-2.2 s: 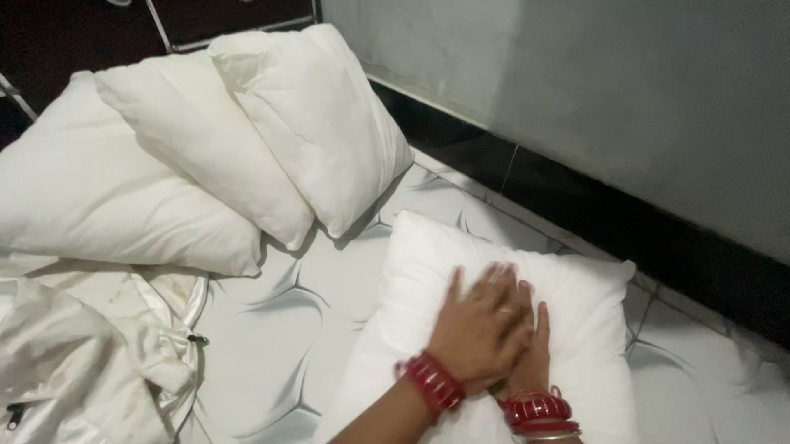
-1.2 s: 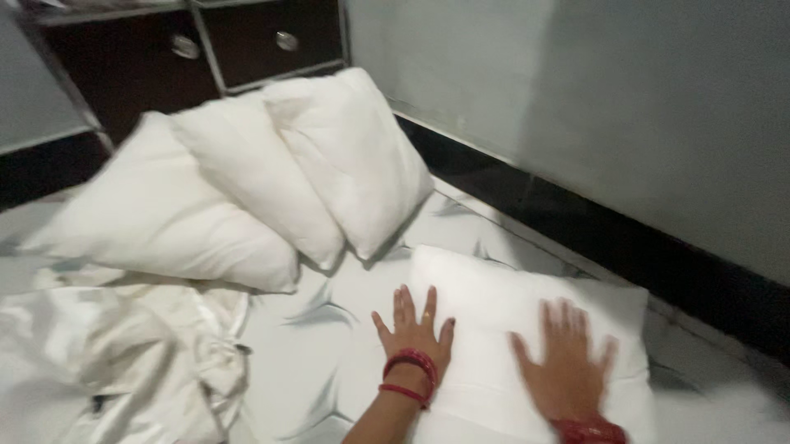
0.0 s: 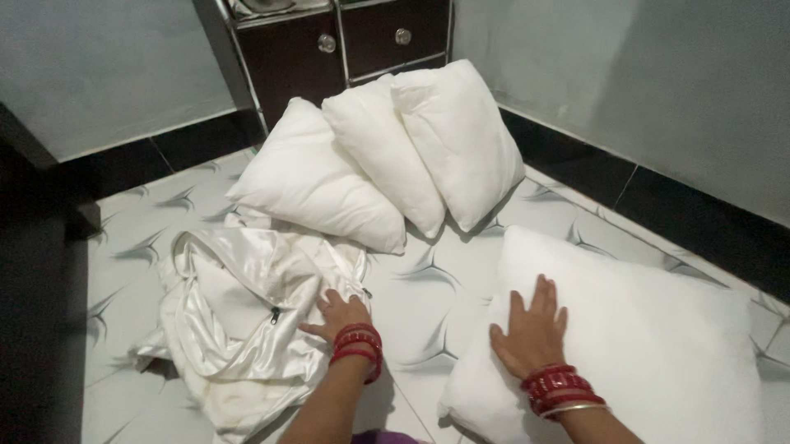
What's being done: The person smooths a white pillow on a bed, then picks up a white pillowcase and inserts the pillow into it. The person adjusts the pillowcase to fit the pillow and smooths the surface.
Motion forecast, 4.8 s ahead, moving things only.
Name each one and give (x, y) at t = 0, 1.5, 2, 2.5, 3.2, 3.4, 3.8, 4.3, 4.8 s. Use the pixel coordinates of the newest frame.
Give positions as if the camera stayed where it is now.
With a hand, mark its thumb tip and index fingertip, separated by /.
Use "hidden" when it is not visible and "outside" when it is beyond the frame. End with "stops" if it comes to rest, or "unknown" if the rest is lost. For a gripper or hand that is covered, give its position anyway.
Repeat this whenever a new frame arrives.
white patterned satin pillowcase: (253, 314) (303, 261) (610, 126) (638, 213) (632, 229) (624, 251) (628, 251) (682, 283) (636, 243)
left hand: (356, 317)/(352, 306) (299, 144)/(302, 123) outside (630, 47)/(616, 40) (535, 117)/(523, 117) (538, 108)/(529, 104) (542, 149)/(510, 130) outside (672, 176)/(667, 158)
right hand: (494, 329)/(518, 293) (369, 262)/(403, 218) (698, 190)/(723, 141) outside outside outside outside outside outside

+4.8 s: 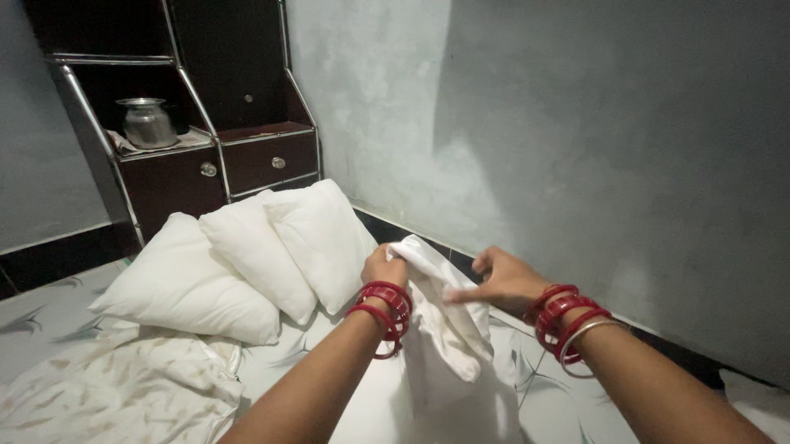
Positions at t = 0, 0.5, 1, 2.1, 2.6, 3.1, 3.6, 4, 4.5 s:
white patterned satin pillowcase: (444, 308) (425, 316) (433, 334) (441, 284) (455, 299) (459, 285) (438, 299) (440, 285) (450, 257)
left hand: (399, 257)/(400, 247) (385, 261)/(372, 250) (447, 215)/(448, 199) (334, 168)/(330, 161) (321, 199)/(330, 190) (306, 183)/(317, 164) (292, 183)/(294, 177) (297, 168)/(299, 162) (267, 141)/(283, 154)
right hand: (450, 299)/(477, 269) (498, 257)/(503, 261) (446, 211)/(455, 197) (592, 204)/(603, 204) (576, 173)/(589, 175) (600, 152)/(620, 157) (570, 179)/(593, 191) (590, 165)/(593, 172) (666, 149)/(654, 150)

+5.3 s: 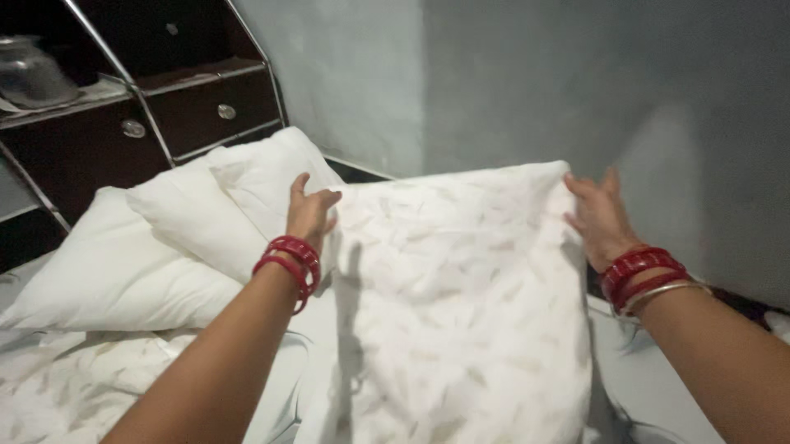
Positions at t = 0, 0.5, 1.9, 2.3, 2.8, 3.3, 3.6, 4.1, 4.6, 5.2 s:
white patterned satin pillowcase: (459, 308) (468, 352) (480, 308) (465, 302) (476, 317) (481, 300) (473, 298) (463, 305) (460, 243) (489, 240)
left hand: (337, 193)/(312, 173) (420, 361)/(397, 330) (375, 273)/(373, 253) (347, 264)/(345, 262) (468, 297)/(445, 258) (494, 233)/(501, 215) (514, 208)/(515, 196) (509, 179)/(506, 163) (382, 82)/(386, 52) (370, 44)/(366, 24)
right hand: (565, 186)/(607, 173) (571, 321)/(584, 332) (587, 282)/(596, 285) (580, 293)/(587, 258) (498, 272)/(508, 264) (510, 271)/(524, 249) (520, 248)/(542, 233) (536, 223)/(542, 209) (660, 207)/(655, 200) (678, 132)/(703, 119)

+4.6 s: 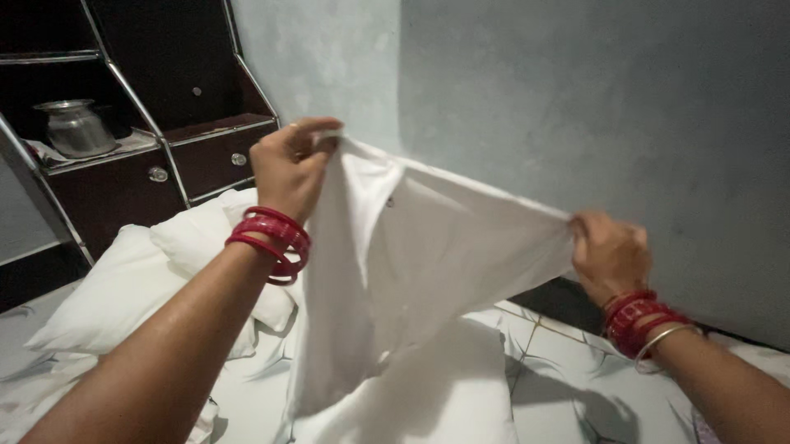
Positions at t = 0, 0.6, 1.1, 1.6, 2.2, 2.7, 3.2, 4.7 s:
white patterned satin pillowcase: (407, 265) (430, 262) (445, 294) (528, 277) (452, 318) (477, 321) (509, 266) (469, 290)
left hand: (329, 136)/(331, 114) (320, 107)/(316, 93) (459, 170)/(450, 156) (348, 251)/(358, 241) (460, 175)/(439, 145) (473, 198)/(466, 191) (366, 256)/(369, 251) (447, 286)/(416, 206)
right hand: (576, 229)/(573, 223) (575, 168)/(592, 157) (478, 170)/(470, 157) (597, 101)/(593, 107) (461, 191)/(461, 177) (506, 140)/(505, 139) (618, 87)/(616, 92) (504, 175)/(507, 188)

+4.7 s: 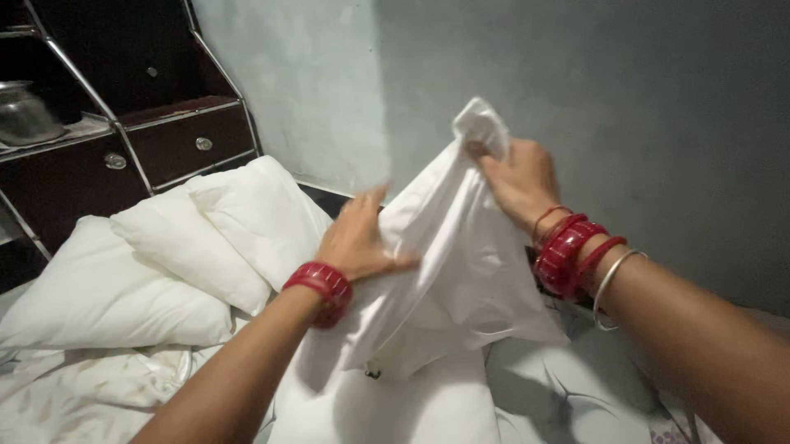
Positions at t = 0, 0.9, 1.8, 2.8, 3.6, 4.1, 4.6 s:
white pillow: (389, 405) (389, 405) (389, 405) (372, 349) (329, 258) (368, 338) (362, 374)
white patterned satin pillowcase: (438, 265) (398, 227) (478, 365) (517, 384) (508, 362) (520, 375) (524, 377)
left hand: (416, 262)/(384, 184) (326, 117)/(330, 107) (378, 321)/(329, 315) (341, 293)/(313, 283) (294, 216)/(267, 205) (342, 275)/(327, 262) (403, 340)/(385, 292)
right hand: (470, 150)/(475, 163) (521, 181)/(514, 189) (538, 378)/(566, 366) (559, 376)/(564, 363) (468, 403)/(453, 376) (467, 397)/(470, 386) (483, 384)/(471, 375)

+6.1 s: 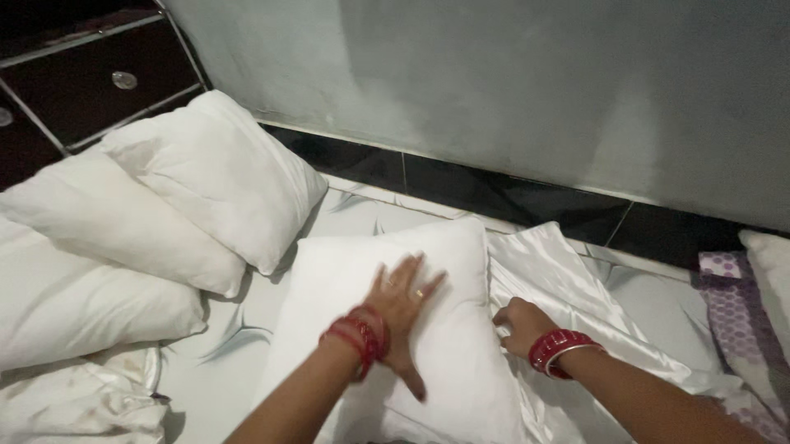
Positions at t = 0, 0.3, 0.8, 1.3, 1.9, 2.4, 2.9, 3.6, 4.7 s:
white pillow: (389, 345) (385, 344) (387, 349) (389, 363) (402, 357) (407, 351) (393, 344) (387, 346) (395, 341)
white patterned satin pillowcase: (574, 333) (574, 334) (564, 329) (572, 317) (547, 282) (546, 280) (536, 276) (557, 299) (555, 304)
left hand: (411, 394)/(436, 275) (419, 373)/(405, 257) (414, 353)/(403, 290) (422, 382)/(428, 325) (427, 346)/(387, 285) (495, 383)/(513, 330) (470, 357)/(479, 309) (479, 341)/(481, 292) (509, 372)/(472, 318)
right hand: (506, 342)/(500, 324) (513, 338)/(501, 328) (528, 311)/(510, 284) (512, 285)/(483, 249) (527, 315)/(506, 284) (528, 321)/(535, 319) (525, 322)/(536, 313) (508, 318)/(509, 304) (512, 378)/(531, 368)

